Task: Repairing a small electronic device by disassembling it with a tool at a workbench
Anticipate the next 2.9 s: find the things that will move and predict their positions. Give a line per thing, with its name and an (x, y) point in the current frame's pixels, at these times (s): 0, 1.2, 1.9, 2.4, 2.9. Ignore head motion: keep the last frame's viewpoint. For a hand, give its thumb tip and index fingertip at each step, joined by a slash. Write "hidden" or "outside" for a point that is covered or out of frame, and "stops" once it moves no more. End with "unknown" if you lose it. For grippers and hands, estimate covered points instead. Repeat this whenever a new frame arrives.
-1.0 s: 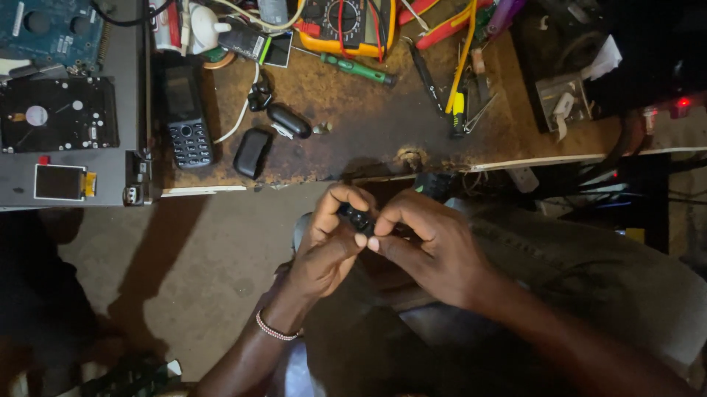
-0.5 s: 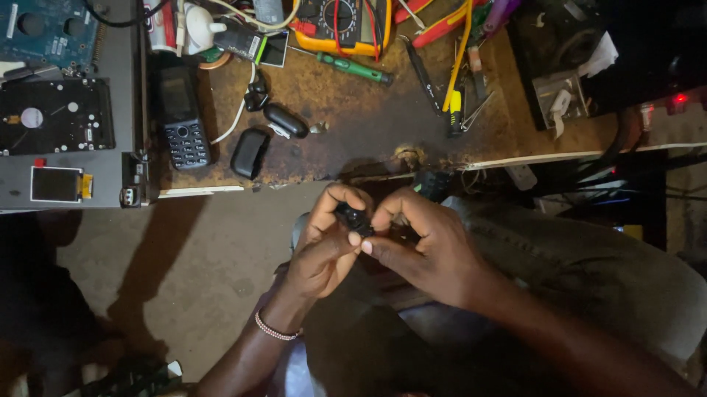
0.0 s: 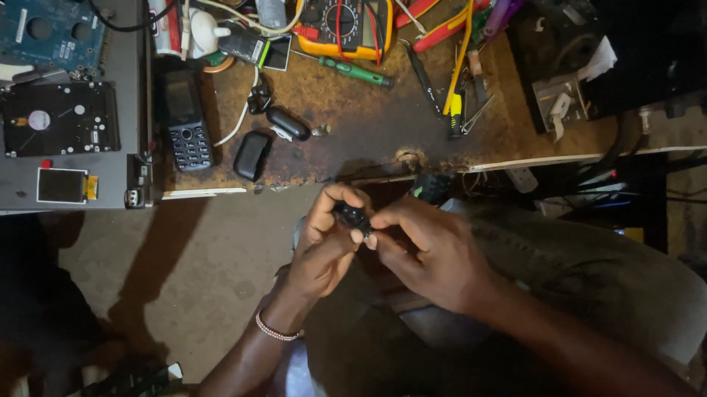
small black electronic device: (353, 217) (361, 219) (350, 208) (357, 211) (371, 215)
left hand: (361, 230)/(359, 206) (374, 234)/(366, 206) (361, 221)/(352, 198) (356, 220)/(359, 198) (356, 215)/(379, 189)
right hand: (378, 234)/(375, 226) (384, 232)/(390, 219) (389, 220)/(385, 213) (376, 229)/(377, 207) (394, 211)/(377, 196)

